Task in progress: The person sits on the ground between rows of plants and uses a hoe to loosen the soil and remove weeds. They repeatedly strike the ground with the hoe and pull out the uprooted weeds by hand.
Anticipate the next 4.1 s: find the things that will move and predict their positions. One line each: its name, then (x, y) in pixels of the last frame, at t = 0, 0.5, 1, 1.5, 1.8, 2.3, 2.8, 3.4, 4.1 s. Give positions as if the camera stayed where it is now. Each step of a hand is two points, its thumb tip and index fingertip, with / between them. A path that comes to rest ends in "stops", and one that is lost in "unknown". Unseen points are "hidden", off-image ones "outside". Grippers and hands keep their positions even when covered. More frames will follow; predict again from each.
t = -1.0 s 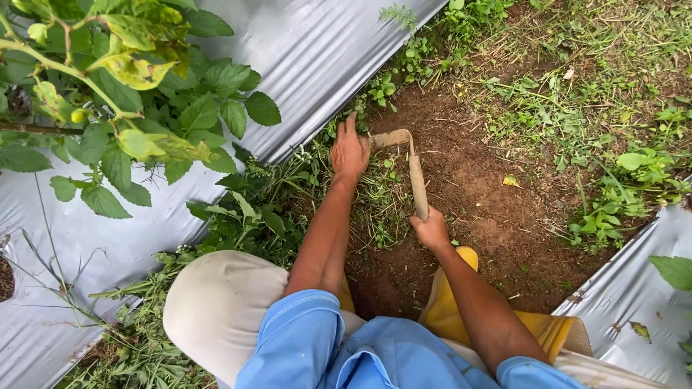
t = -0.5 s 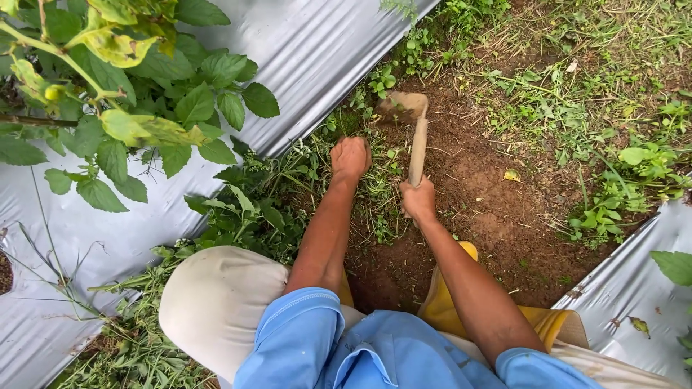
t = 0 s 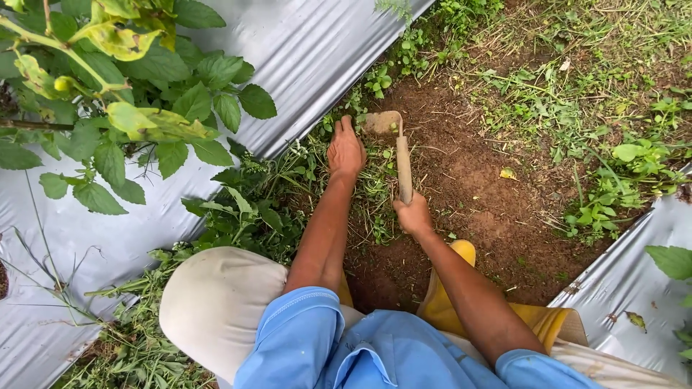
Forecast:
short hoe with wooden handle: (402, 151) (440, 133) (406, 144) (407, 149) (407, 154) (414, 152) (457, 128) (473, 144) (474, 150)
bunch of uprooted green weeds: (375, 186) (375, 186) (375, 186) (375, 186) (375, 186) (375, 186) (375, 186) (375, 186) (359, 201)
left hand: (357, 144)/(351, 125) (356, 159)/(358, 161) (363, 157)/(358, 158) (361, 158)/(357, 161) (361, 150)/(360, 150) (365, 166)/(360, 163) (373, 166)/(371, 168) (401, 181)/(378, 152) (349, 186)/(347, 180)
right hand: (394, 204)/(395, 203) (409, 181)/(411, 179) (394, 196)/(395, 191) (412, 195)/(416, 188) (428, 203)/(432, 190) (428, 203)/(434, 187) (443, 178)/(444, 173) (444, 184)/(456, 187) (367, 178)/(378, 174)

